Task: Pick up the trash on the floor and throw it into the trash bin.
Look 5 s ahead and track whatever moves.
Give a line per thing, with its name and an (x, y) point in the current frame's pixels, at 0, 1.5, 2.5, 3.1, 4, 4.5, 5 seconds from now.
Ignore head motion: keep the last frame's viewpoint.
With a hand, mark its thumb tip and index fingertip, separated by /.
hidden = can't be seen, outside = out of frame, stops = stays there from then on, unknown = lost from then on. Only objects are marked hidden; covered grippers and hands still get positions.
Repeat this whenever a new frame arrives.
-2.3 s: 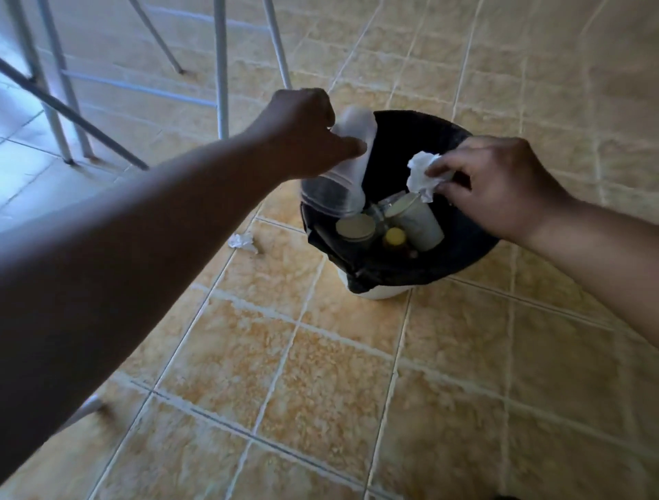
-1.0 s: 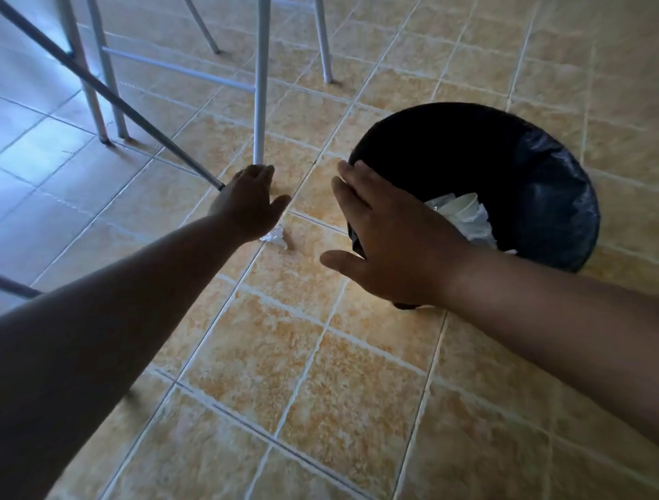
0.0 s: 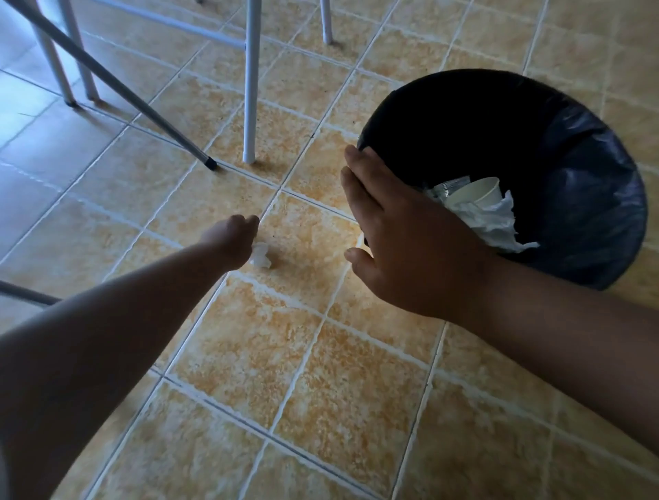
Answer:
trash bin with black liner: (505, 180) (497, 198) (502, 191) (653, 284) hidden hidden hidden
clear plastic cup: hidden (435, 227) (433, 216) (522, 292) hidden hidden hidden
crumpled white tissue: (488, 222) (496, 225) (493, 224) (597, 327) hidden hidden hidden
crumpled white tissue: (258, 255) (556, 239) (482, 204) outside hidden hidden hidden
left hand: (244, 240)/(247, 233) (419, 160)/(418, 120) (370, 141)/(375, 131) (392, 295)/(422, 212) unknown
right hand: (347, 247)/(351, 164) (578, 197)/(620, 138) (617, 178)/(632, 165) outside unknown

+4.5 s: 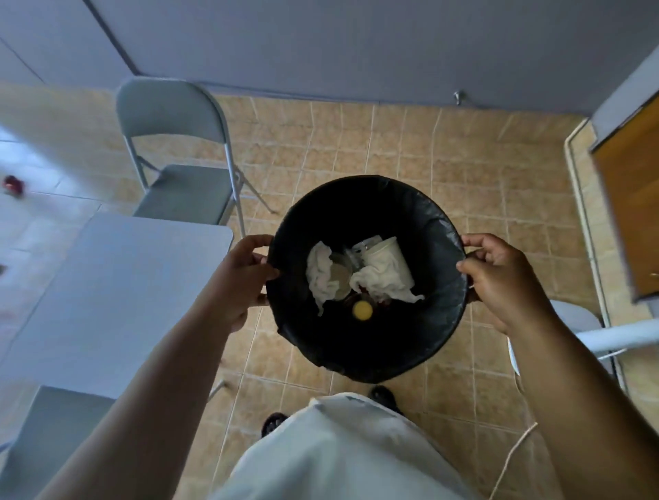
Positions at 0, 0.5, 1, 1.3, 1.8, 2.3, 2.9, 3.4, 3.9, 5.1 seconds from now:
trash bin with black liner: (367, 278) (380, 244) (333, 172) (312, 122) (313, 75) (302, 13) outside outside outside outside
clear plastic cup: (340, 277) (355, 253) (310, 176) (290, 128) (295, 79) (289, 16) outside outside outside outside
crumpled white tissue: (382, 283) (397, 252) (346, 175) (322, 127) (322, 77) (312, 11) outside outside outside outside
crumpled white tissue: (321, 275) (335, 251) (294, 174) (276, 125) (283, 78) (278, 16) outside outside outside outside
left hand: (274, 275)/(283, 245) (285, 244)/(294, 217) (253, 170)/(261, 147) (240, 121)/(248, 98) (253, 76)/(257, 57) (251, 20)/(250, 2) outside outside outside outside
right hand: (461, 264)/(453, 240) (469, 218)/(459, 195) (411, 150)/(407, 132) (384, 107)/(379, 88) (369, 61)/(364, 49) (352, 3)/outside outside outside outside outside

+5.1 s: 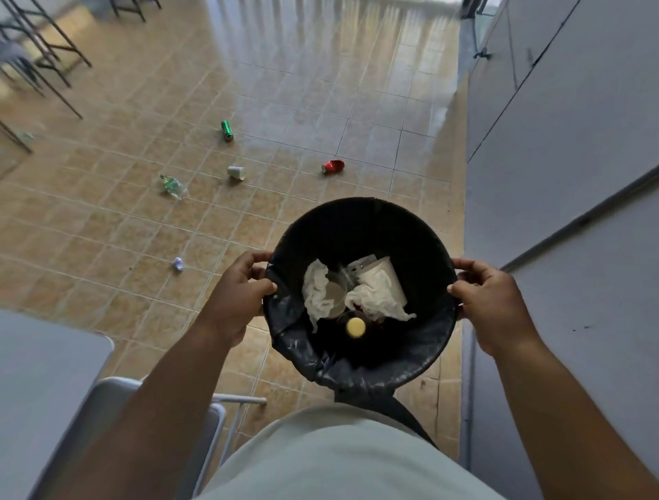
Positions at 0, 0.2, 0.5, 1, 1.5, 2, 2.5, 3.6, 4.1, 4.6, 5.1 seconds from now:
trash bin with black liner: (360, 294) (342, 250) (319, 183) (261, 139) (185, 87) (153, 88) (152, 125) (131, 208) stops
clear plastic cup: (335, 296) (319, 261) (298, 204) (251, 172) (186, 123) (154, 128) (154, 160) (140, 230) stops
crumpled white tissue: (377, 301) (356, 257) (333, 190) (277, 151) (206, 99) (165, 95) (159, 128) (145, 210) stops
crumpled white tissue: (317, 293) (302, 252) (284, 190) (231, 153) (158, 100) (132, 109) (137, 148) (131, 227) stops
crumpled pale purple paper ball: (178, 264) (178, 264) (178, 264) (178, 264) (178, 264) (178, 264) (178, 264) (178, 264) (178, 264) (176, 268) (108, 258)
left hand: (269, 288)/(281, 261) (259, 250)/(267, 223) (244, 194)/(245, 165) (192, 152)/(190, 130) (119, 99)/(114, 80) (103, 106)/(86, 86) (120, 145)/(100, 133) (113, 231)/(101, 229) (108, 235)/(117, 233) (175, 261)/(166, 265) (105, 253)/(106, 253)
right hand: (451, 282)/(444, 262) (418, 226)/(410, 209) (384, 154)/(372, 137) (311, 103)/(299, 93) (231, 55)/(219, 44) (179, 48)/(161, 42) (160, 84)/(143, 80) (141, 182)/(135, 184) (141, 183)/(127, 181) stops

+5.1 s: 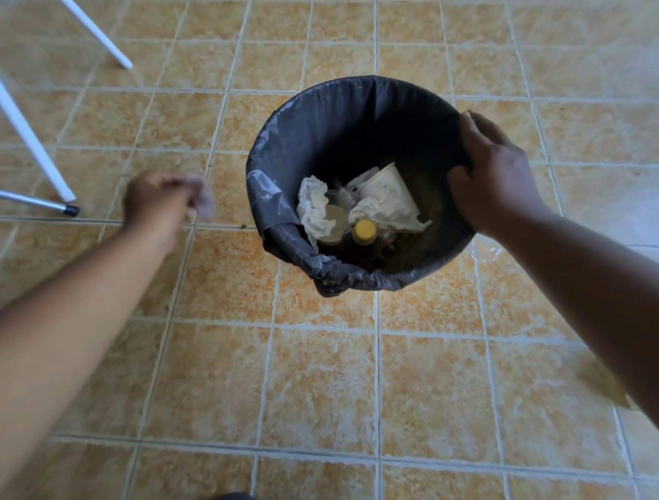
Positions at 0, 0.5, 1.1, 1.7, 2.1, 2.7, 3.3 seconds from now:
crumpled pale purple paper ball: (202, 196) (314, 191) (333, 210) stops
clear plastic bottle with green label: (492, 249) (492, 249) (492, 249) (492, 249) (492, 249) (510, 189) (434, 84)
left hand: (199, 184)/(203, 188) (324, 169)/(310, 164) (312, 158)/(280, 113) (313, 166)/(277, 114) (312, 166)/(279, 118) (313, 164)/(283, 120) (307, 145)/(279, 112)
right hand: (464, 164)/(470, 109) (464, 168)/(470, 112) (465, 169)/(472, 112) (485, 126)/(496, 109) (483, 239)/(501, 211) (492, 229)/(502, 216) (469, 151)/(461, 103)

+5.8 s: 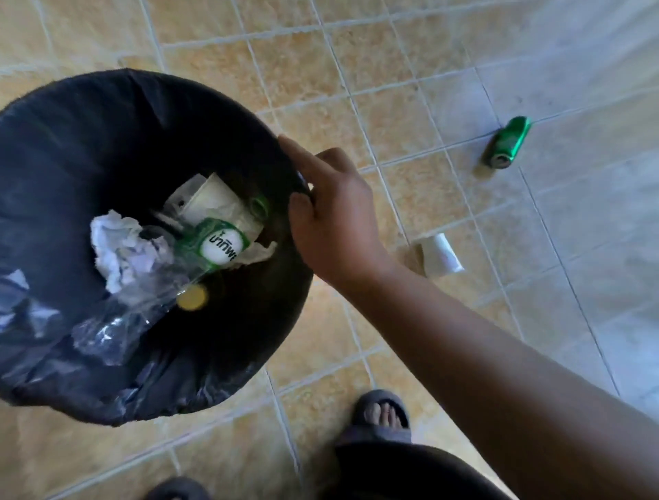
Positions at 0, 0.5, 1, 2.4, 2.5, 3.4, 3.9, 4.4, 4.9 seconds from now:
trash bin with black liner: (139, 245) (482, 380) outside outside outside (656, 262) stops
crumpled white tissue: (252, 253) (574, 390) outside (658, 291) stops
crumpled white tissue: (115, 250) (384, 318) outside (629, 225) (627, 225) (622, 223) stops
crumpled pale purple paper ball: (151, 254) (444, 334) outside hidden hidden hidden hidden hidden hidden
clear plastic bottle with green label: (175, 276) (556, 419) outside outside outside stops
crushed red can: hidden (603, 449) (603, 449) (603, 449) (603, 449) (603, 449) (603, 449) (654, 451) outside
right hand: (307, 203)/(283, 141) outside outside outside outside outside (632, 426)/(657, 446) (626, 434)/(635, 435) outside

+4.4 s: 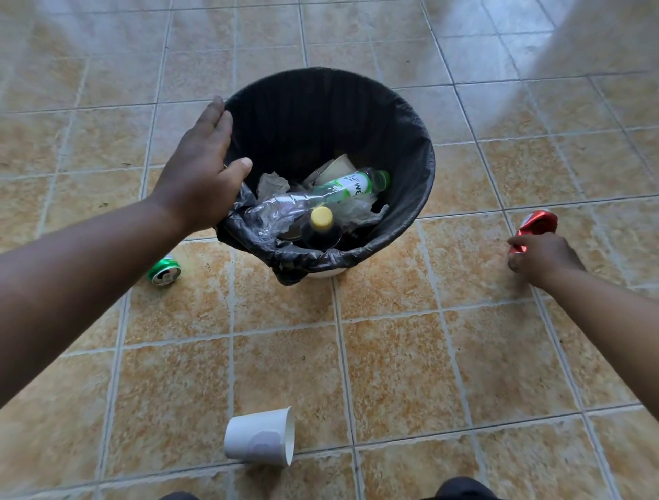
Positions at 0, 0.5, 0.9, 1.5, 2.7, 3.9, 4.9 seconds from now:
crushed red can: (533, 231) (496, 61) (332, 137) (297, 160) stops
green can: (163, 270) (163, 270) (163, 270) (163, 270) (144, 239) (301, 141) (301, 164)
left hand: (243, 154)/(222, 103) (245, 154)/(224, 104) (247, 151)/(224, 107) (250, 150)/(226, 106) (171, 266)/(156, 243) (247, 180)/(277, 170) (260, 180)/(243, 136)
right hand: (513, 256)/(514, 240) (477, 115)/(486, 81) (375, 187)/(345, 169) (385, 163)/(396, 113) (386, 164)/(387, 123) (386, 163)/(386, 128) (384, 159)/(390, 121)

